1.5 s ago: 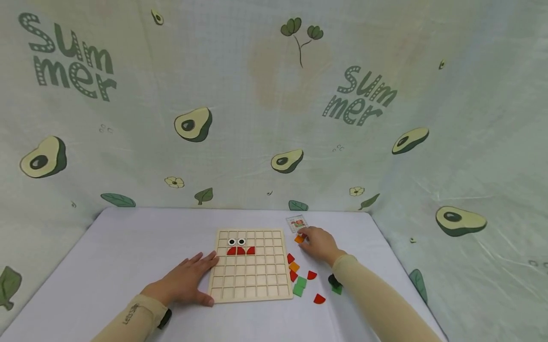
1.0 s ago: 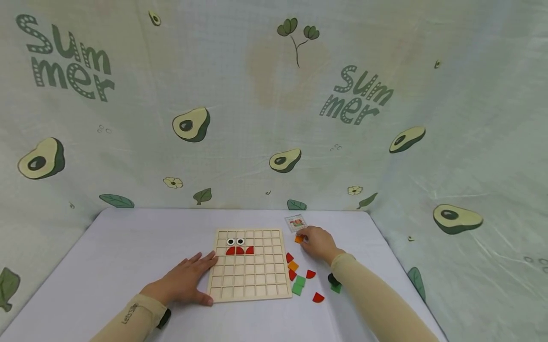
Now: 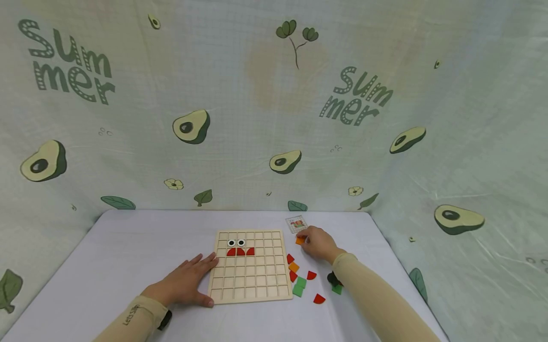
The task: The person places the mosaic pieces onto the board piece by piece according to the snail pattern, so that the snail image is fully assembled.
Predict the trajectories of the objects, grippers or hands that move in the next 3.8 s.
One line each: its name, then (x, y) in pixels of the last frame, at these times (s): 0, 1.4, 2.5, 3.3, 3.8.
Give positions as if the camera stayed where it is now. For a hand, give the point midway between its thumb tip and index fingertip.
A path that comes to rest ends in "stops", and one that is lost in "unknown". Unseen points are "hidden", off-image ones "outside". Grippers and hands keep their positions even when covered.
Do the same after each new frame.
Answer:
orange square tile: (300, 241) (282, 246) (259, 251) stops
right hand: (302, 245) (282, 249) (261, 253) (294, 256) (293, 262)

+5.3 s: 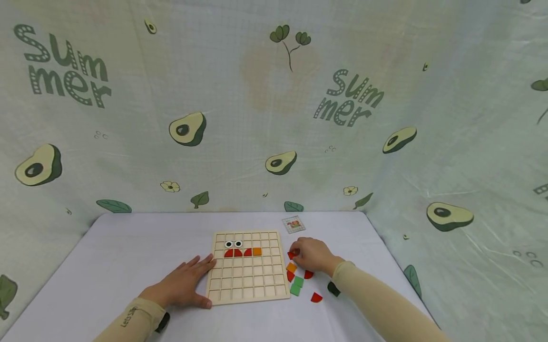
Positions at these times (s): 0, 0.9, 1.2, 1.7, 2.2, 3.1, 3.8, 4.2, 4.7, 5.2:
red quarter-circle tile: (291, 256) (293, 255) (294, 256) (294, 255) (296, 254) (291, 248) (265, 250) stops
right hand: (293, 260) (292, 259) (293, 260) (294, 260) (296, 258) (289, 252) (265, 254) (266, 255) (286, 257) (304, 264)

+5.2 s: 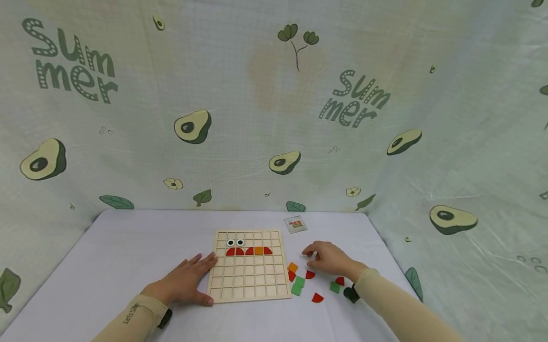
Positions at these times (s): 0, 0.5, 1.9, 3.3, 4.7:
green square tile: (335, 287) (335, 287) (330, 282) (277, 253) (239, 260)
right hand: (306, 264) (322, 275) (332, 288) (278, 258) (241, 263)

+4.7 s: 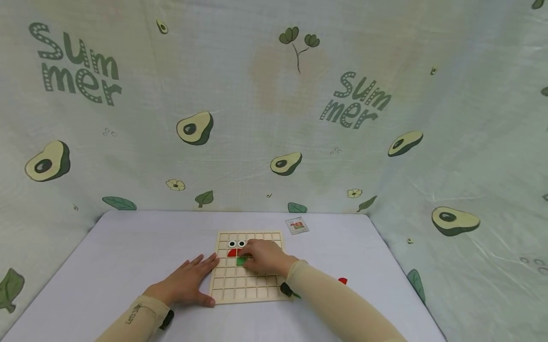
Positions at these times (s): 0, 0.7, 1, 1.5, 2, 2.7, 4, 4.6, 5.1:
red quarter-circle tile: (311, 277) (311, 277) (311, 277) (311, 276) (308, 272) (305, 270) (306, 269) (306, 268) (283, 259)
right hand: (243, 264) (292, 269) (301, 272) (311, 278) (309, 277) (307, 274) (307, 274) (307, 273) (284, 264)

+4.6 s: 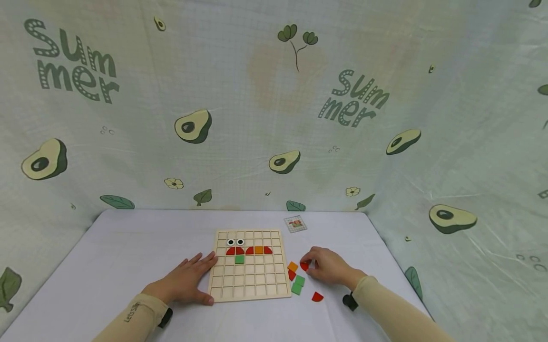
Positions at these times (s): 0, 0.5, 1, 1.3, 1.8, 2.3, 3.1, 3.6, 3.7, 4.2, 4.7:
red quarter-circle tile: (305, 266) (282, 257) (240, 267) stops
right hand: (306, 271) (282, 262) (240, 271) (238, 273) (247, 269) (288, 266) (295, 269) (296, 269) (295, 269) (294, 270) (292, 274)

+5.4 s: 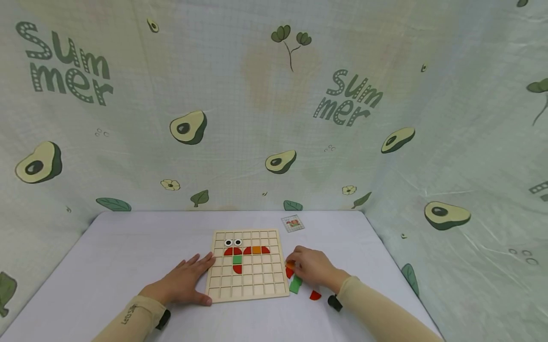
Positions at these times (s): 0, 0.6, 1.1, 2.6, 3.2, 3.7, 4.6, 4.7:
red quarter-circle tile: (289, 273) (289, 272) (289, 270) (293, 268) (297, 266) (288, 258) (247, 258) (247, 258)
right hand: (291, 270) (290, 274) (290, 275) (295, 273) (297, 271) (287, 264) (248, 263) (248, 263)

